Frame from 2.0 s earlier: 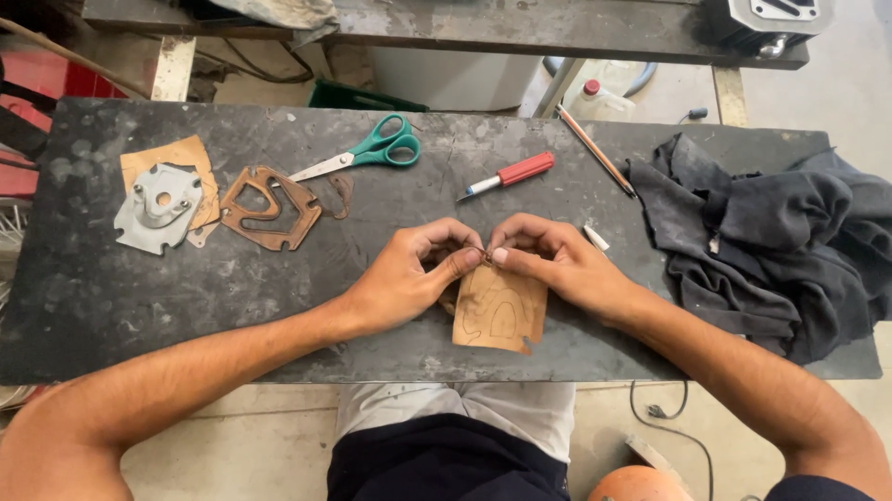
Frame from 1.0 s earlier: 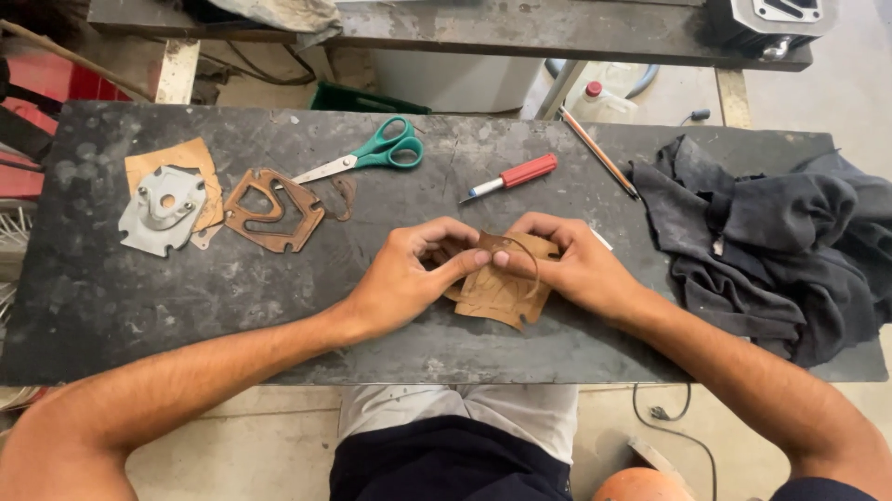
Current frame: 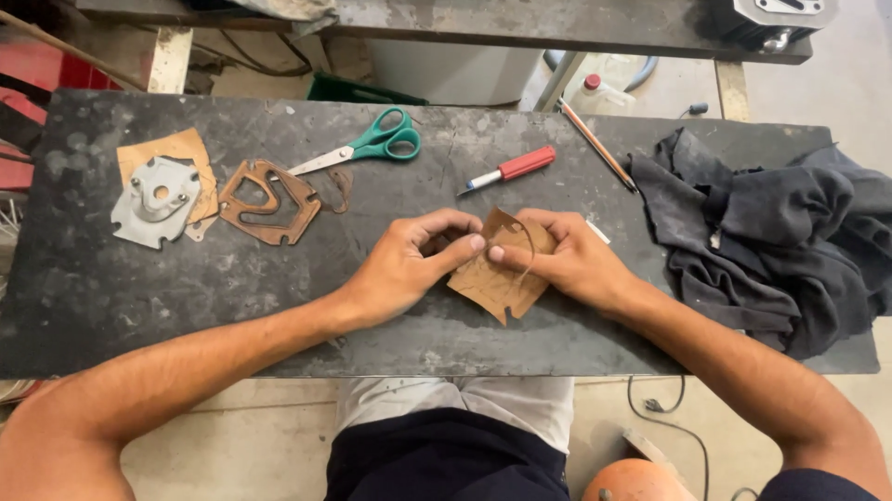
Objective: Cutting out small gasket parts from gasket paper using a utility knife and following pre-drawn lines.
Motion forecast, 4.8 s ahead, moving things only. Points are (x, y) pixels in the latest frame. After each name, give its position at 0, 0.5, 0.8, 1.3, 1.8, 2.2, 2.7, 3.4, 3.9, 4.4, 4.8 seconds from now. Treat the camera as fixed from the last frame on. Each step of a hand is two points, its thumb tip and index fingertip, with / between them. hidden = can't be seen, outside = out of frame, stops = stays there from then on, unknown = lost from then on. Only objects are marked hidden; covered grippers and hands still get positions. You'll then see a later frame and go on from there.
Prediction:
brown paper gasket with drawn lines: (503, 273) (514, 282) (514, 288) (514, 289) (514, 299) (513, 296) (516, 292) (520, 289) (519, 290) (523, 293) (523, 278)
thin brown gasket paper border offcut: (516, 244) (516, 256) (514, 260) (521, 254) (516, 263) (520, 262) (484, 313) (503, 306) (527, 294) (476, 285) (561, 251)
left hand: (480, 240)/(487, 232) (486, 253)/(491, 242) (490, 251)/(494, 244) (484, 243)/(494, 241) (490, 267)/(495, 262) (489, 262)/(494, 260) (490, 259)/(496, 253) (487, 255)/(496, 250) (482, 264)/(487, 261) (487, 255)/(495, 255) (486, 249)/(491, 245)
right hand: (492, 256)/(506, 257) (498, 263)/(501, 247) (497, 270)/(498, 254) (500, 263)/(500, 250) (492, 282)/(494, 274) (492, 279)/(494, 276) (499, 278)/(509, 280) (499, 269)/(492, 262) (510, 275)/(497, 266) (496, 277)/(493, 269) (498, 263)/(499, 254)

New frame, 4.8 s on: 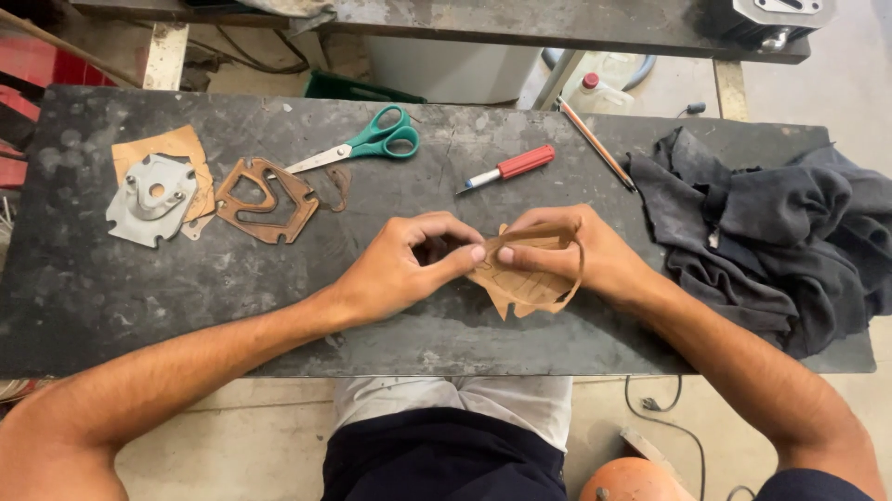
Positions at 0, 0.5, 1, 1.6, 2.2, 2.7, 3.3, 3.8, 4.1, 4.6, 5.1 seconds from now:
brown paper gasket with drawn lines: (523, 277) (518, 303) (523, 303) (528, 298) (526, 294) (519, 302) (491, 274) (477, 303) (474, 313) stops
thin brown gasket paper border offcut: (560, 250) (513, 316) (503, 318) (503, 314) (506, 307) (549, 274) (533, 278) (528, 315) (539, 314) (530, 323) (528, 323)
left hand: (485, 248)/(490, 244) (488, 259)/(494, 258) (489, 257)/(495, 254) (485, 254)/(489, 245) (487, 248)/(490, 242) (484, 252)/(488, 250) (469, 239)/(473, 232) (476, 255)/(480, 251) (480, 266)/(484, 267) stops
right hand: (497, 262)/(498, 253) (487, 284)/(490, 280) (495, 279)/(496, 277) (494, 274)/(493, 265) (493, 272)/(491, 258) (494, 269)/(494, 248) (512, 282)/(487, 245) (494, 262)/(492, 262) (497, 265)/(492, 263) (496, 272)/(495, 263) (499, 273)/(491, 267)

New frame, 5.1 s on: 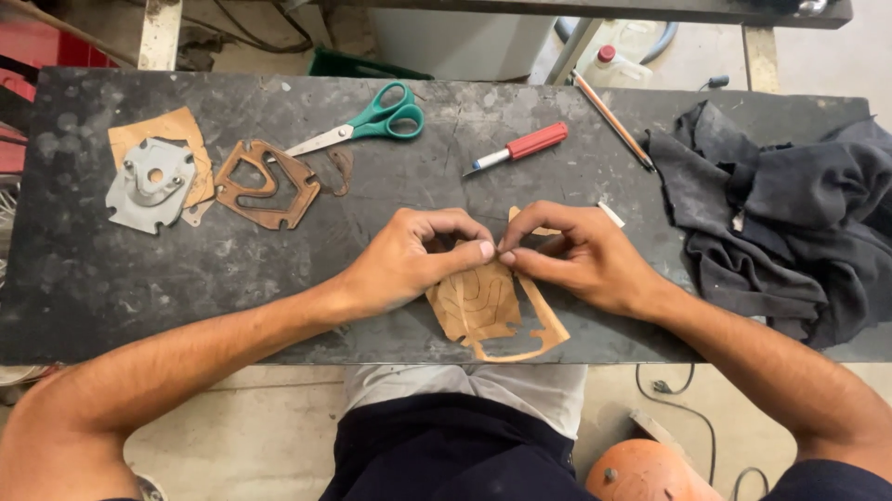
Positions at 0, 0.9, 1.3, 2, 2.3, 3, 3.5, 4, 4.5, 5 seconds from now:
brown paper gasket with drawn lines: (475, 299) (483, 295) (485, 288) (487, 278) (483, 280) (479, 305) (481, 304) (482, 296) (480, 289) (459, 267)
thin brown gasket paper border offcut: (538, 310) (530, 310) (534, 302) (528, 290) (526, 292) (540, 302) (537, 297) (535, 297) (530, 304) (499, 293)
left hand: (492, 248)/(498, 250) (487, 248)/(490, 241) (483, 231)/(489, 230) (480, 236)/(483, 228) (484, 239)/(482, 231) (493, 274)/(498, 265) (489, 287)/(492, 265) (487, 251)/(488, 247) (483, 240)/(484, 243) (482, 248)/(484, 230)
right hand: (507, 257)/(499, 252) (502, 253)/(504, 245) (502, 246)/(503, 236) (504, 237)/(503, 227) (514, 244)/(505, 246) (506, 252)/(538, 252) (506, 253)/(539, 250) (504, 256)/(541, 239) (502, 260)/(560, 282) (506, 245)/(540, 230)

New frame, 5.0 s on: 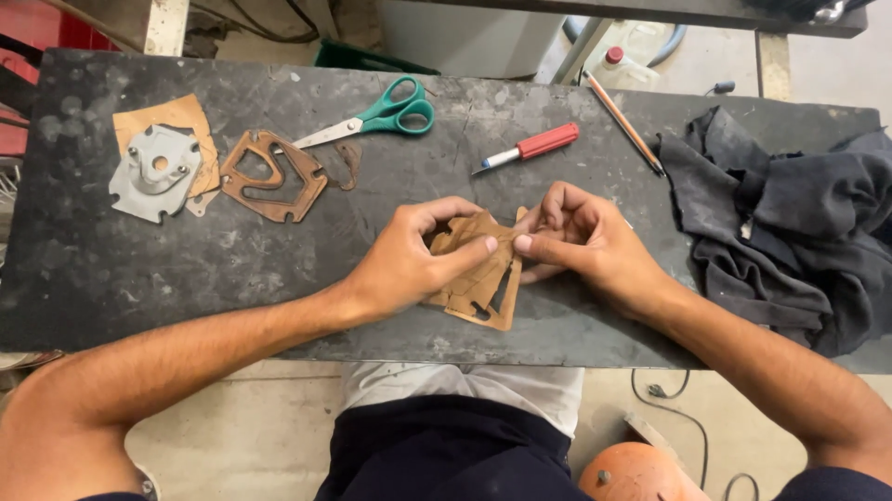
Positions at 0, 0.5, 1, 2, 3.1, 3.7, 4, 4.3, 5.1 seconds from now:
brown paper gasket with drawn lines: (467, 264) (468, 260) (468, 250) (469, 249) (466, 279) stops
thin brown gasket paper border offcut: (507, 292) (503, 299) (494, 295) (492, 293) (490, 297) (478, 302) (485, 303) (494, 294) (496, 288)
red-handled utility knife: (528, 147) (528, 147) (528, 147) (528, 147) (588, 152) (559, 235) (581, 224) (548, 214) (552, 246)
left hand: (492, 246)/(493, 228) (498, 250)/(499, 220) (503, 260)/(499, 219) (500, 268)/(493, 218) (486, 374)/(490, 294) (468, 369)/(479, 275) (453, 324)/(490, 274) (458, 347)/(488, 296) (459, 336)/(490, 298)
right hand: (515, 244)/(550, 230) (521, 243)/(537, 233) (516, 264)/(514, 242) (515, 252)/(570, 236) (560, 166)/(581, 146) (517, 257)/(510, 232) (523, 254)/(558, 220) (505, 253)/(514, 227) (511, 272)/(508, 255)

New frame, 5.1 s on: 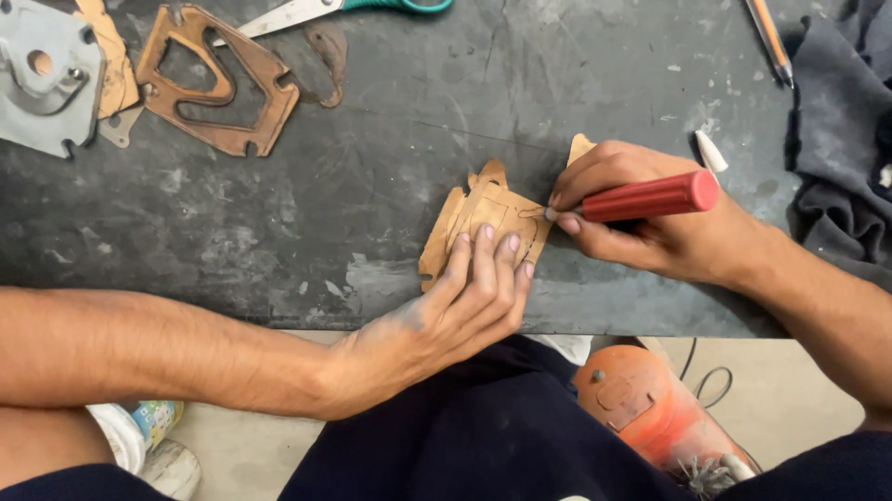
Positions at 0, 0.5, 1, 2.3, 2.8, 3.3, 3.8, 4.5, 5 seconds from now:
brown paper gasket with drawn lines: (489, 237) (489, 237) (488, 236) (487, 234) (490, 234) (502, 281) (493, 278) (505, 234) (508, 193)
thin brown gasket paper border offcut: (535, 248) (535, 247) (533, 249) (535, 243) (537, 239) (535, 324) (537, 311) (535, 275) (543, 254)
red-handled utility knife: (630, 202) (624, 207) (621, 223) (623, 216) (675, 191) (587, 99) (618, 98) stops
left hand: (484, 311)/(528, 264) (480, 305)/(528, 265) (471, 299)/(524, 265) (477, 304)/(522, 264) (480, 306)/(521, 265) (560, 396)/(556, 278) (476, 205)/(483, 124) (489, 190)/(496, 177) (553, 259)/(543, 235)
right hand: (562, 231)/(560, 208) (557, 237)/(555, 209) (549, 234)/(562, 212) (551, 230)/(562, 211) (590, 209)/(599, 194) (580, 128)/(629, 109) (579, 217)/(601, 216) (573, 211)/(560, 194) (596, 192)/(580, 182)

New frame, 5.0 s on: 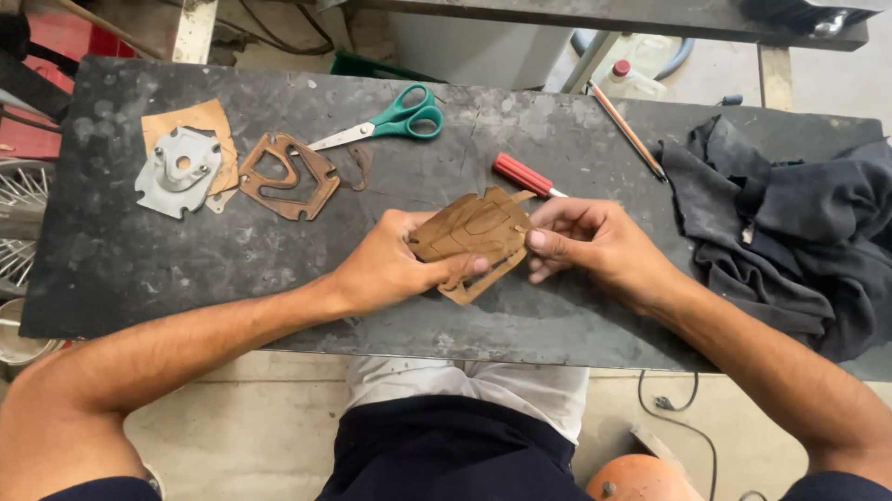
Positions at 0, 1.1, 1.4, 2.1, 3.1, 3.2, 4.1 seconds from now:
brown paper gasket with drawn lines: (470, 232) (461, 229) (446, 215) (436, 203) stops
thin brown gasket paper border offcut: (495, 273) (504, 284) (524, 243) (537, 204) (530, 211) stops
left hand: (493, 261)/(488, 250) (489, 259)/(468, 260) (476, 249)/(449, 258) (485, 220)/(448, 242) (474, 222)/(454, 231) (471, 223)/(453, 229) (457, 214)/(457, 207)
right hand: (529, 239)/(522, 237) (516, 239)/(512, 240) (539, 208)/(530, 210) (568, 183)/(570, 179) (564, 187)/(564, 180) stops

